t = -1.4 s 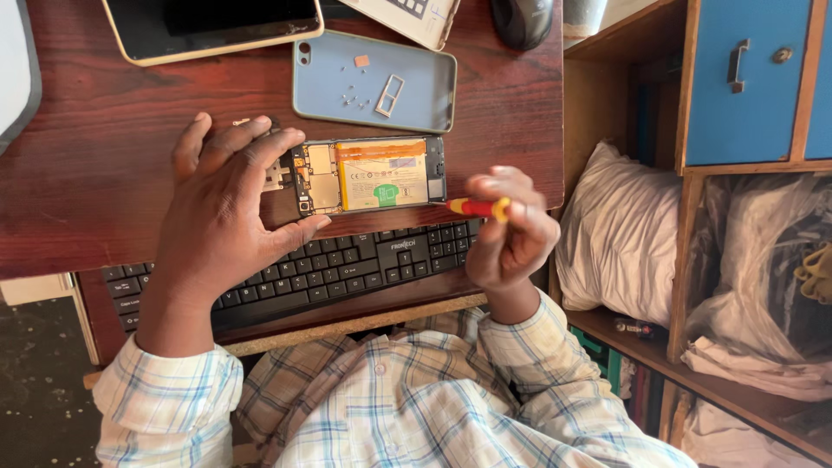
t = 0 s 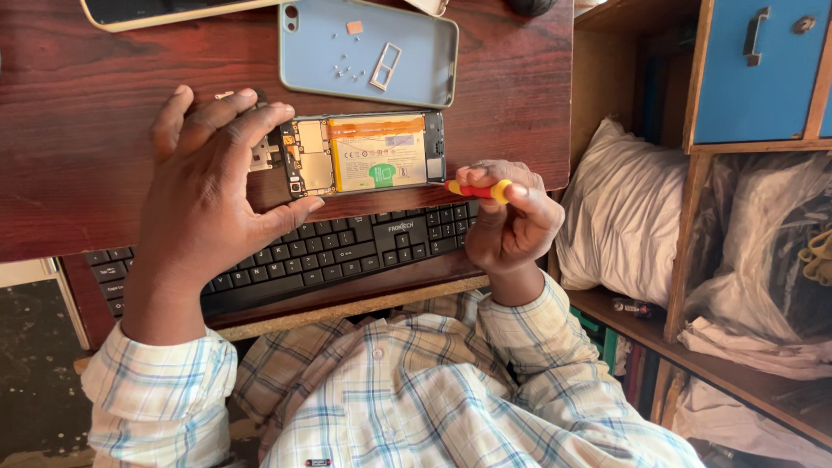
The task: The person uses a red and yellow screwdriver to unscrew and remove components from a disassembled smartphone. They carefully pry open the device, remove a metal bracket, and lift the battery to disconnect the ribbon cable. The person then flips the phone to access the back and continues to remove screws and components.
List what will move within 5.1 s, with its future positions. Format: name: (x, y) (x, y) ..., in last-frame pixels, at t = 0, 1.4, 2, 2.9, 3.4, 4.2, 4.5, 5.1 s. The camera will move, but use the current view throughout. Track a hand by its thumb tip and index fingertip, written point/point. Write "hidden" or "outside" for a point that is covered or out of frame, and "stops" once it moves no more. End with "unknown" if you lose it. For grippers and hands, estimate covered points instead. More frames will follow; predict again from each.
red and yellow screwdriver: (477, 191) (474, 125) (459, 132) (465, 120) (467, 116) (458, 117) (458, 116) (474, 109)
right hand: (490, 194)/(511, 179) (483, 142)/(514, 116) (427, 162)/(481, 126) (458, 140)/(508, 105) (466, 148)/(512, 101) (464, 150)/(502, 106) (443, 155)/(500, 109) (477, 126)/(517, 86)

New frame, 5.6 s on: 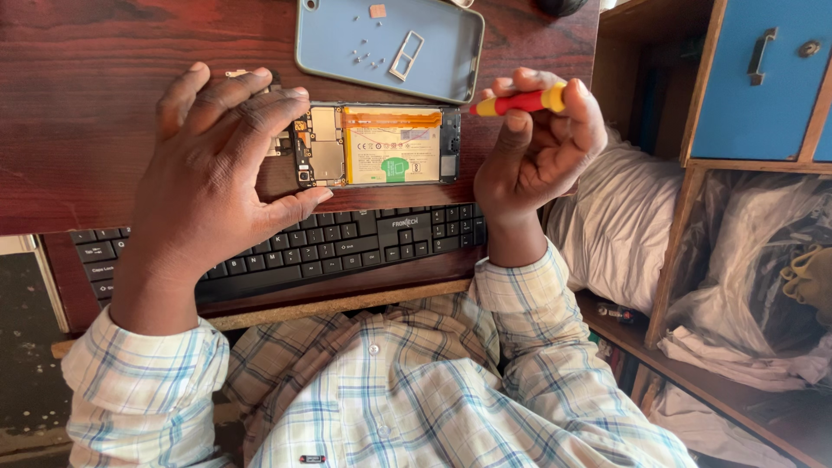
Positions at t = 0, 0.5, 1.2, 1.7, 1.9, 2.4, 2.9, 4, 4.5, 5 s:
red and yellow screwdriver: (517, 103) (514, 77) (508, 101) (497, 108) (494, 107) (486, 93) (502, 104) (496, 100) (492, 102) (495, 108)
left hand: (329, 196)/(302, 104) (331, 194)/(304, 102) (333, 194)/(306, 100) (332, 197)/(304, 102) (332, 197)/(304, 102) (327, 198)/(299, 105) (324, 196)/(299, 103) (361, 216)/(335, 109) (366, 218)/(349, 118) (365, 218)/(351, 118)
right hand: (517, 116)/(570, 86) (516, 90)/(566, 68) (504, 115)/(552, 91) (475, 110)/(537, 102) (477, 115)/(536, 102) (483, 113)/(525, 68) (490, 135)/(544, 89) (506, 128)/(532, 80) (497, 122)/(537, 80) (480, 119)/(542, 92)

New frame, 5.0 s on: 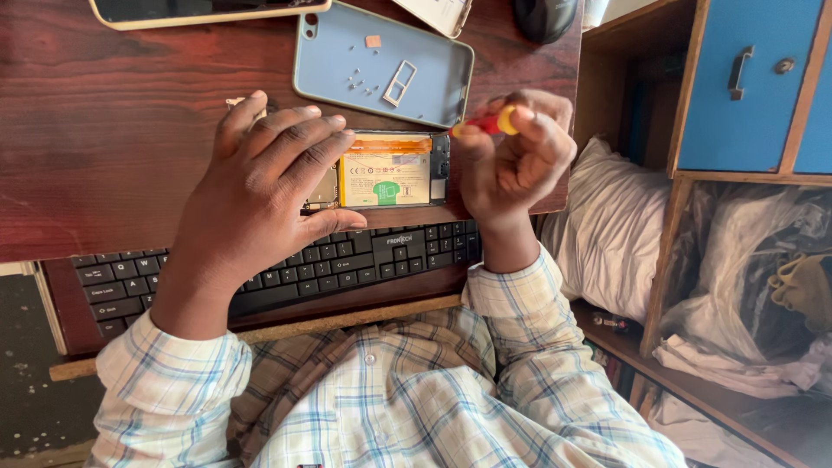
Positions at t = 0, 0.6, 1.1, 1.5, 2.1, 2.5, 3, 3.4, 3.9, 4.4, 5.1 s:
red and yellow screwdriver: (484, 125) (490, 118) (488, 118) (478, 133) (477, 127) (486, 125) (489, 119) (539, 141) (519, 103) (473, 73) (510, 143)
right hand: (469, 134)/(527, 109) (498, 136)/(531, 100) (493, 136)/(526, 98) (456, 164)/(512, 127) (453, 168)/(512, 123) (494, 139)/(519, 107) (499, 140)/(528, 102) (553, 147)/(584, 105) (532, 117)/(573, 75) (480, 74)/(516, 47) (513, 146)/(552, 129)

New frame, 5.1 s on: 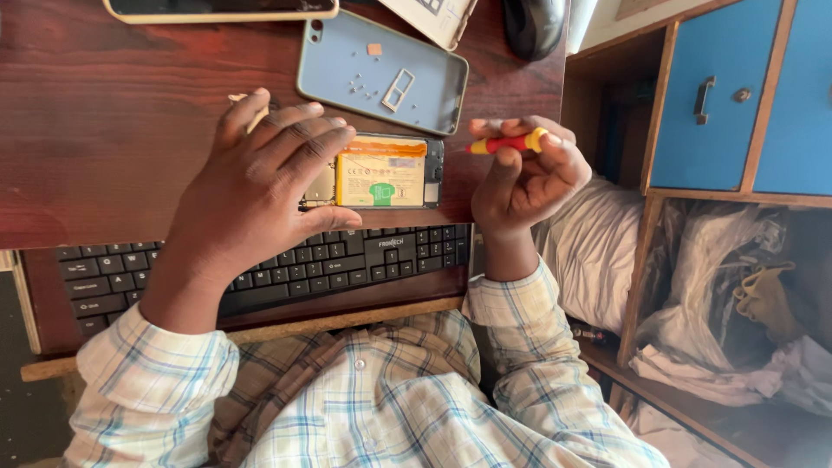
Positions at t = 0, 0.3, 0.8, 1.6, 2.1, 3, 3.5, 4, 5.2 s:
red and yellow screwdriver: (506, 144) (501, 132) (498, 132) (488, 128) (499, 129) (491, 126) (490, 126) (494, 128) (500, 128)
right hand: (508, 147)/(544, 132) (499, 140)/(533, 121) (490, 145)/(530, 125) (484, 143)/(516, 106) (504, 132)/(544, 115) (500, 140)/(523, 109) (500, 136)/(524, 101) (498, 137)/(526, 103) (506, 144)/(538, 110)

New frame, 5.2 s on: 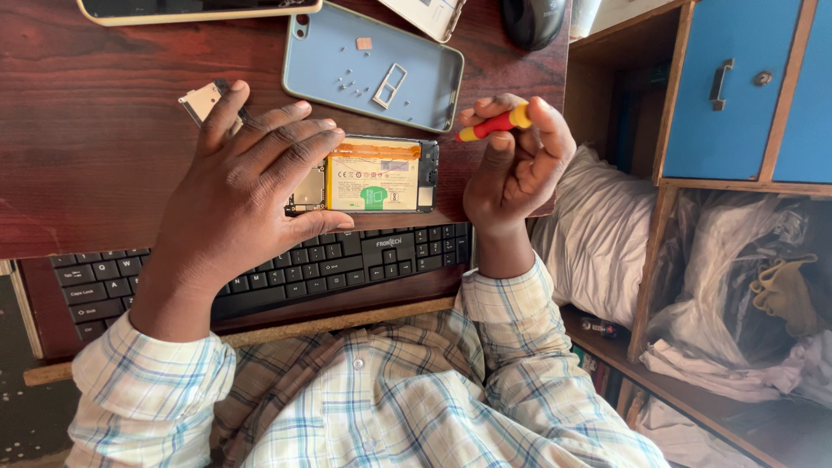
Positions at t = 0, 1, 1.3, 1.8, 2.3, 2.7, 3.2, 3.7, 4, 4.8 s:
red and yellow screwdriver: (493, 125) (511, 126) (493, 148) (486, 150) (484, 154) (482, 146) (484, 150) (489, 157) (477, 147) (477, 152)
left hand: (350, 229)/(337, 136) (349, 231)/(337, 134) (348, 228)/(336, 135) (349, 227)/(337, 135) (349, 229)/(336, 133) (349, 230)/(336, 135) (348, 230)/(336, 135) (348, 229)/(333, 136) (347, 226)/(332, 130) (344, 222)/(315, 144)
right hand: (499, 142)/(532, 106) (519, 137)/(559, 119) (495, 164)/(532, 135) (489, 164)/(521, 139) (464, 165)/(521, 149) (477, 159)/(520, 131) (486, 161)/(515, 126) (478, 173)/(534, 147) (484, 158)/(514, 126) (480, 159)/(518, 128)

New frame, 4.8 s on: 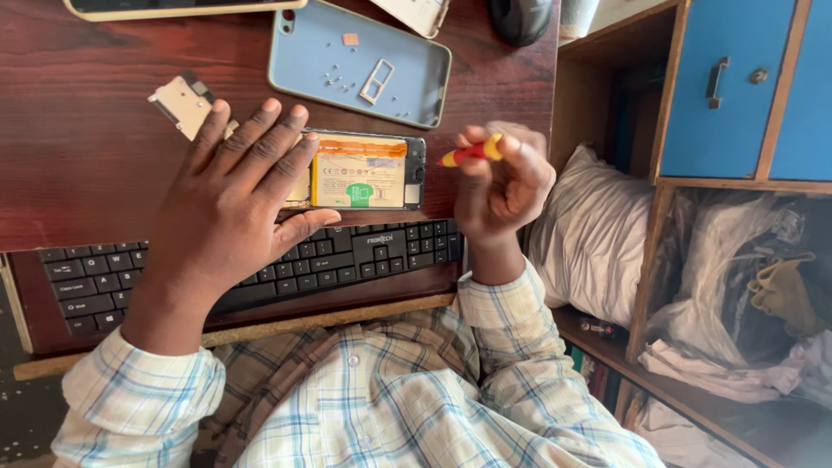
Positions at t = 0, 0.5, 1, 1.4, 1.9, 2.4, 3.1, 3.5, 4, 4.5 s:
red and yellow screwdriver: (471, 153) (468, 155) (469, 150) (476, 148) (490, 128) (489, 112) (473, 169) (473, 170) (471, 185) (470, 179)
metal phone bracket plate: (189, 107) (171, 106) (144, 114) stops
right hand: (474, 160)/(511, 129) (450, 175)/(497, 149) (462, 182)/(503, 138) (479, 158)/(516, 128) (493, 147)/(533, 136) (494, 120)/(531, 116) (477, 179)/(509, 155) (474, 179)/(505, 158) (452, 194)/(504, 176) (454, 189)/(498, 163)

